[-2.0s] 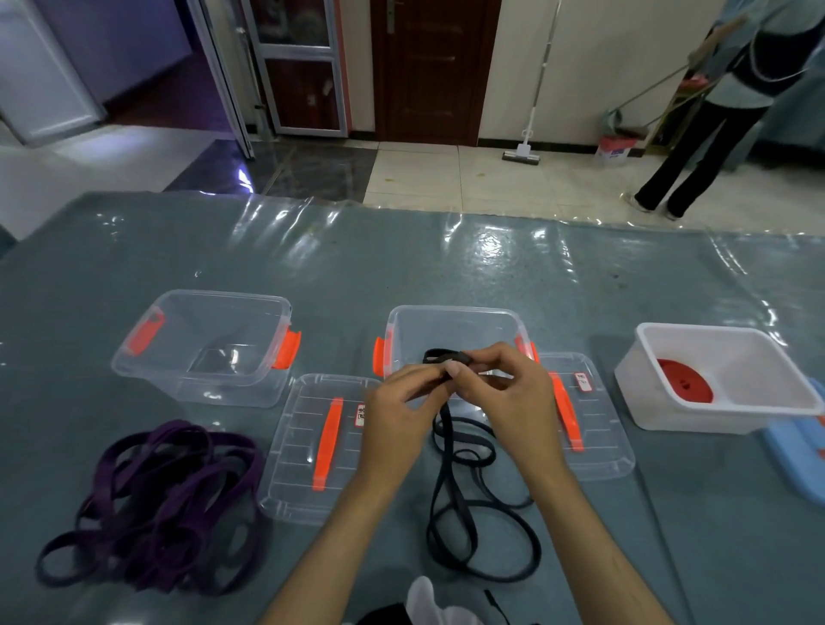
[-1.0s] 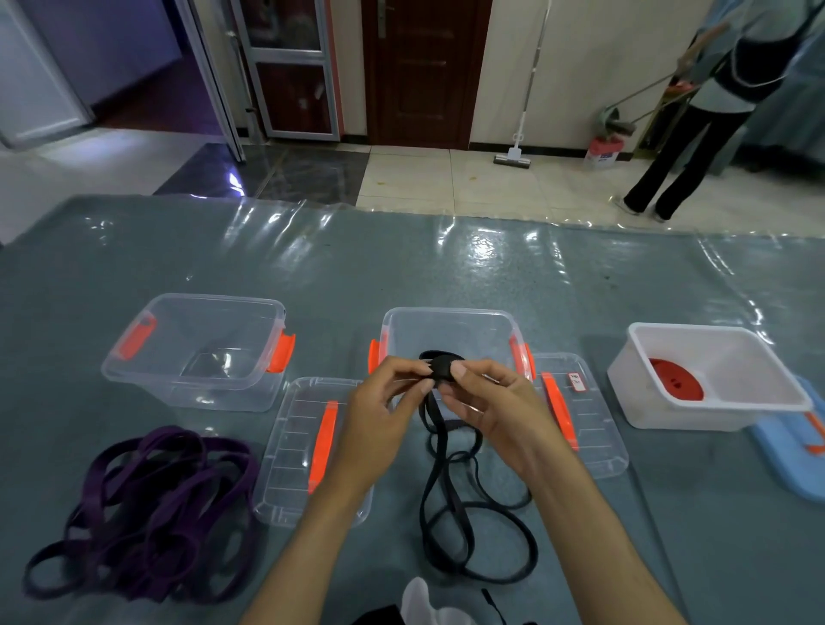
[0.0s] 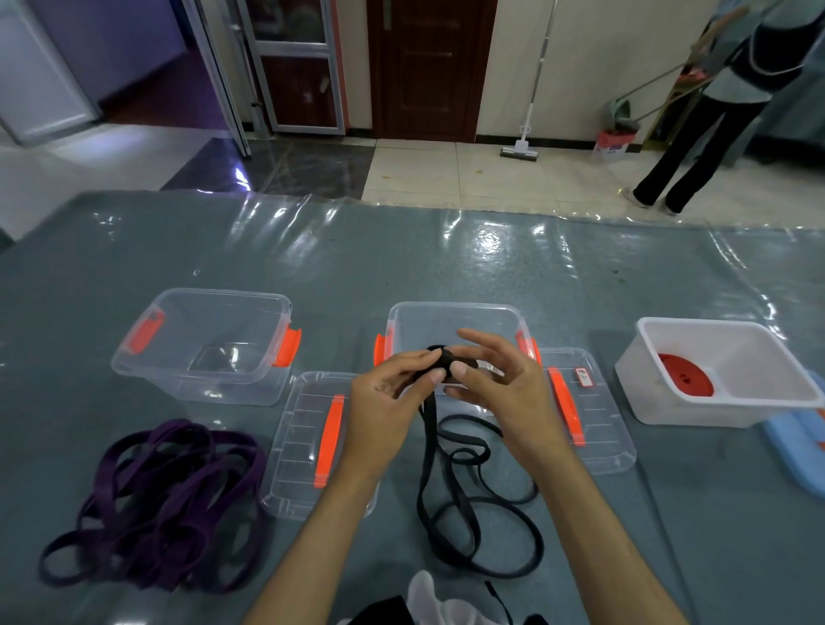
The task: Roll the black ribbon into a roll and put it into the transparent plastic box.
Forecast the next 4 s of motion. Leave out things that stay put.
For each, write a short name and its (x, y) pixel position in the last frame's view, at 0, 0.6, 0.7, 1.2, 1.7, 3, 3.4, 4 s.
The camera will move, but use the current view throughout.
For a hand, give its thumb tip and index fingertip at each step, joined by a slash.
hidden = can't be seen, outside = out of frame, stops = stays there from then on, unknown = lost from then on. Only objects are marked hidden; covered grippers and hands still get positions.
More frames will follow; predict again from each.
black ribbon: (445, 454) (443, 447) (445, 438) (446, 436) (441, 430) (444, 423) (447, 416) (450, 401)
left hand: (439, 372)/(437, 348) (447, 341)/(435, 322) (449, 335)/(443, 319) (448, 331)/(448, 313) (449, 337)/(445, 319) (452, 327)/(449, 307) (448, 323)/(450, 299) (463, 338)/(454, 315)
right hand: (455, 364)/(456, 339) (466, 337)/(468, 316) (469, 329)/(472, 318) (469, 330)/(474, 310) (467, 326)/(472, 316) (469, 323)/(478, 325) (468, 320)/(476, 319) (479, 316)/(490, 307)

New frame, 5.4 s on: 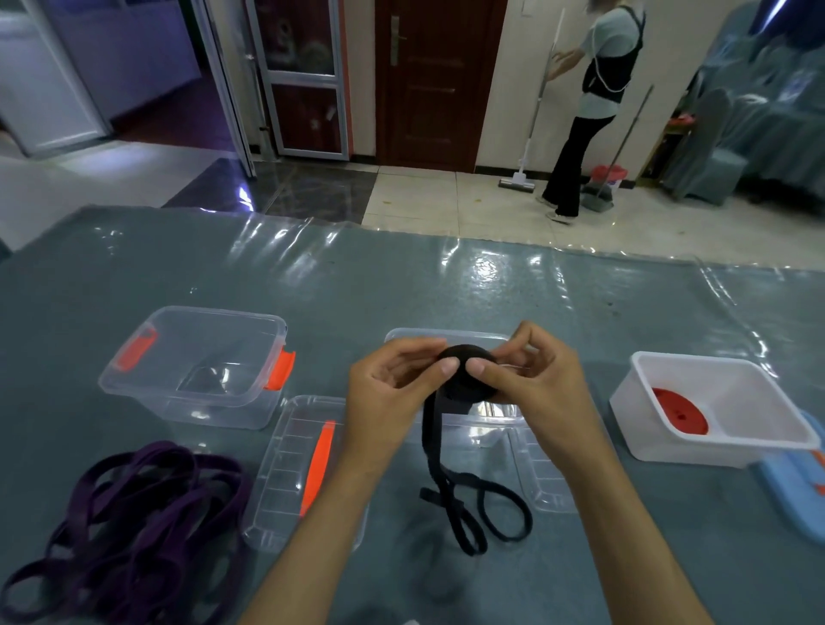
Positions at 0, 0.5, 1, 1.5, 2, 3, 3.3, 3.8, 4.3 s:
black ribbon: (454, 387) (451, 364) (459, 351) (474, 363) (492, 401) (515, 358) (502, 352) (496, 364) (507, 350)
left hand: (452, 363)/(447, 343) (439, 350)/(436, 325) (448, 332)/(444, 304) (460, 353)/(454, 319) (473, 388)/(470, 358) (481, 364)/(481, 320) (477, 346)/(473, 310) (483, 332)/(475, 307) (479, 339)/(477, 309)
right hand: (473, 360)/(497, 358) (464, 349)/(469, 325) (468, 324)/(485, 305) (494, 350)/(509, 339) (510, 384)/(520, 354) (535, 342)/(548, 313) (526, 342)/(533, 301) (506, 343)/(539, 330) (517, 331)/(532, 301)

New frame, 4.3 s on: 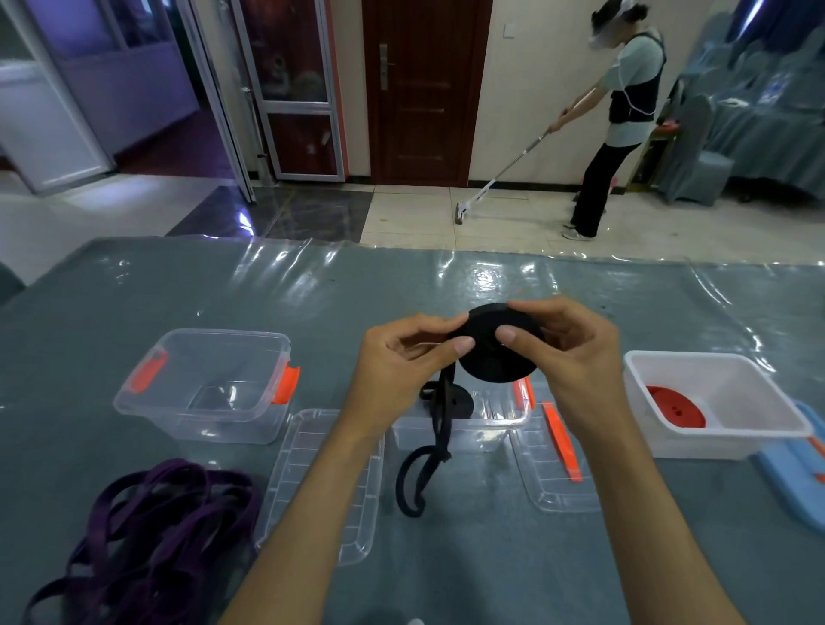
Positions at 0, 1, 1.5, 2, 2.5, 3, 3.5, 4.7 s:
black ribbon: (492, 348) (471, 386) (474, 382) (473, 397) (461, 398) (464, 387) (473, 381) (520, 393)
left hand: (467, 339)/(463, 312) (460, 358)/(454, 340) (455, 368)/(450, 337) (461, 371)/(453, 352) (447, 384)/(435, 361) (359, 361)/(381, 362) (413, 447)/(412, 430) (348, 452)/(345, 439)
right hand: (500, 330)/(513, 302) (483, 367)/(496, 340) (481, 369)/(501, 349) (473, 376)/(482, 357) (463, 371)/(459, 357) (468, 365)/(464, 346) (488, 350)/(487, 329) (521, 375)/(517, 358)

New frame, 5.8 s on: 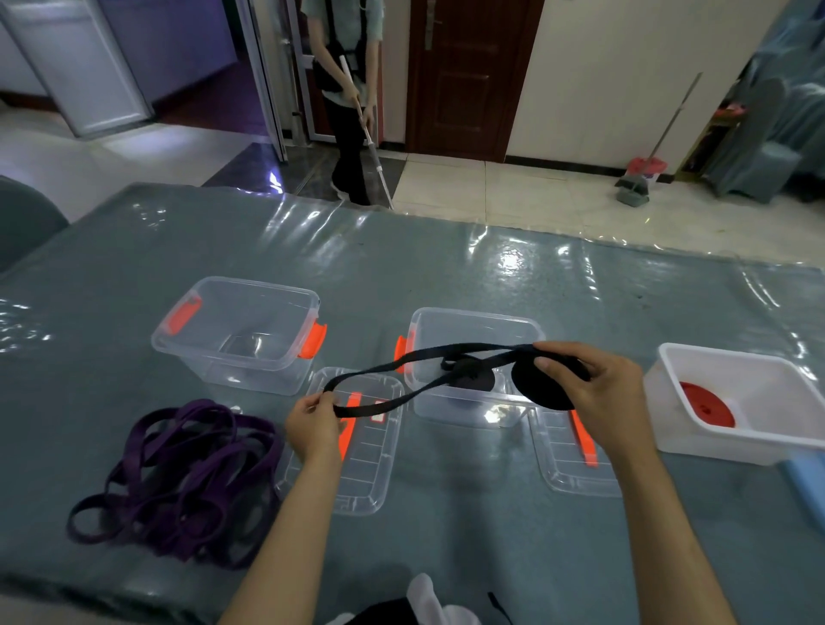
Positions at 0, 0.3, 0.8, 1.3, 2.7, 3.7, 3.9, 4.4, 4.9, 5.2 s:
black ribbon: (539, 378) (544, 376) (555, 363) (537, 373) (507, 371) (490, 396) (490, 398) (492, 420) (498, 411) (498, 411)
left hand: (333, 402)/(335, 400) (351, 397)/(348, 391) (362, 415)/(357, 400) (380, 421)/(375, 397) (482, 359)/(483, 329) (478, 372)/(477, 350) (476, 371)/(473, 346) (481, 376)/(476, 364) (475, 377)/(470, 363) (473, 381)/(471, 364)
right hand: (541, 363)/(539, 346) (545, 360)/(543, 343) (568, 349)/(569, 330) (542, 357)/(541, 337) (516, 347)/(520, 323) (492, 384)/(496, 349) (495, 384)/(513, 358) (495, 405)/(503, 369) (500, 401)/(509, 364) (500, 399)/(506, 352)

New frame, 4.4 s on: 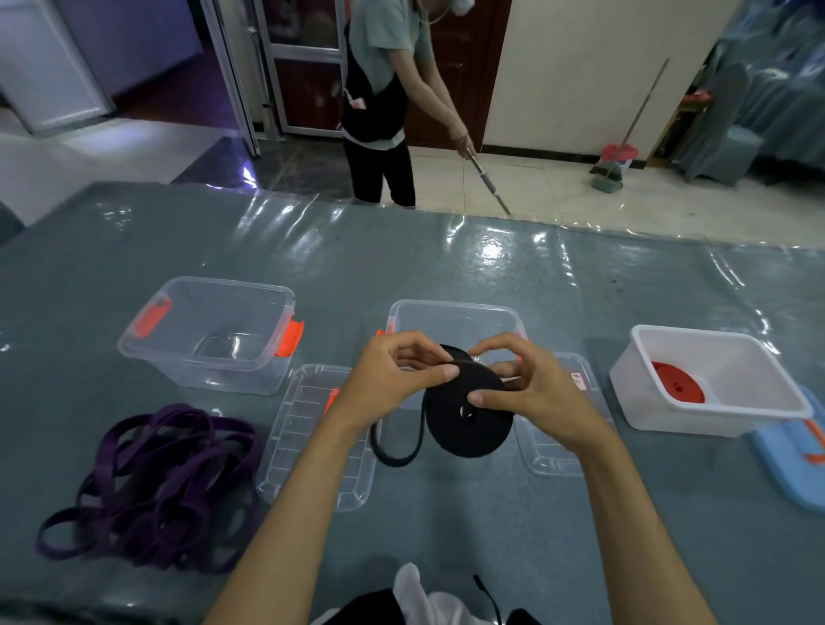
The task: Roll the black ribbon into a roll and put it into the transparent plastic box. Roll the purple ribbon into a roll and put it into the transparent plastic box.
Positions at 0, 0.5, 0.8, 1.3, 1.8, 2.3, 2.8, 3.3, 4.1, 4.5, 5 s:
black ribbon: (467, 410) (473, 400) (473, 400) (480, 382) (474, 341) (463, 350) (450, 366) stops
purple ribbon: (162, 488) (162, 488) (162, 488) (162, 488) (162, 488) (162, 488) (162, 488) (162, 488) (162, 488) (162, 488) (214, 493)
left hand: (455, 366)/(450, 355) (449, 368)/(444, 354) (448, 371)/(446, 355) (438, 364)/(444, 351) (444, 322)/(434, 320) (441, 334)/(438, 331) (433, 348)/(427, 349) (431, 347)/(424, 343) (349, 468)/(350, 459) (222, 470)/(225, 462) (149, 443)/(142, 437)
right hand: (470, 394)/(477, 358) (474, 390)/(483, 353) (475, 388)/(481, 341) (486, 369)/(497, 340) (481, 332)/(497, 314) (470, 341)/(482, 334) (468, 360)/(468, 365) (474, 353)/(479, 338) (458, 456)/(450, 450) (345, 453)/(341, 446) (205, 471)/(221, 426)

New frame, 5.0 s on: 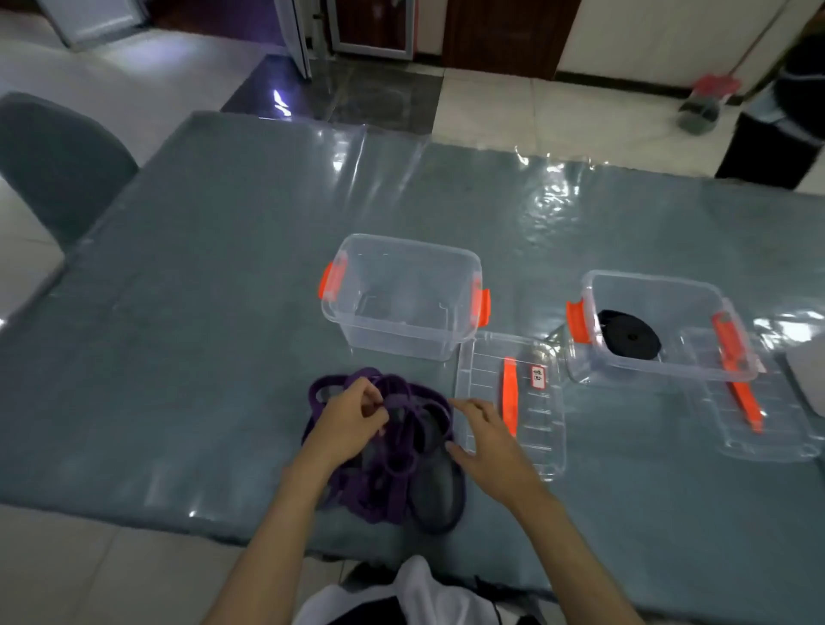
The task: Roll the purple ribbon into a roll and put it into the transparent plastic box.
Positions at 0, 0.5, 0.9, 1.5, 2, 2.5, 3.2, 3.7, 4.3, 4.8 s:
purple ribbon: (384, 448) (392, 437) (388, 418) (384, 417) (389, 421) (395, 419) (401, 411) (395, 410) (395, 398) (398, 406)
left hand: (383, 414)/(380, 409) (418, 360)/(411, 327) (398, 328)/(394, 322) (397, 320)/(388, 307) (410, 321)/(403, 301) (418, 316)/(407, 299) (419, 300)/(417, 272) (420, 283)/(436, 256) (422, 260)/(418, 236) (421, 261)/(433, 240)
right hand: (448, 445)/(450, 400) (425, 351)/(415, 338) (422, 300)/(405, 274) (417, 294)/(417, 279) (418, 298)/(422, 288) (426, 300)/(430, 291) (434, 289)/(416, 299) (436, 281)/(446, 255) (446, 258)/(458, 258) (437, 273)/(451, 272)

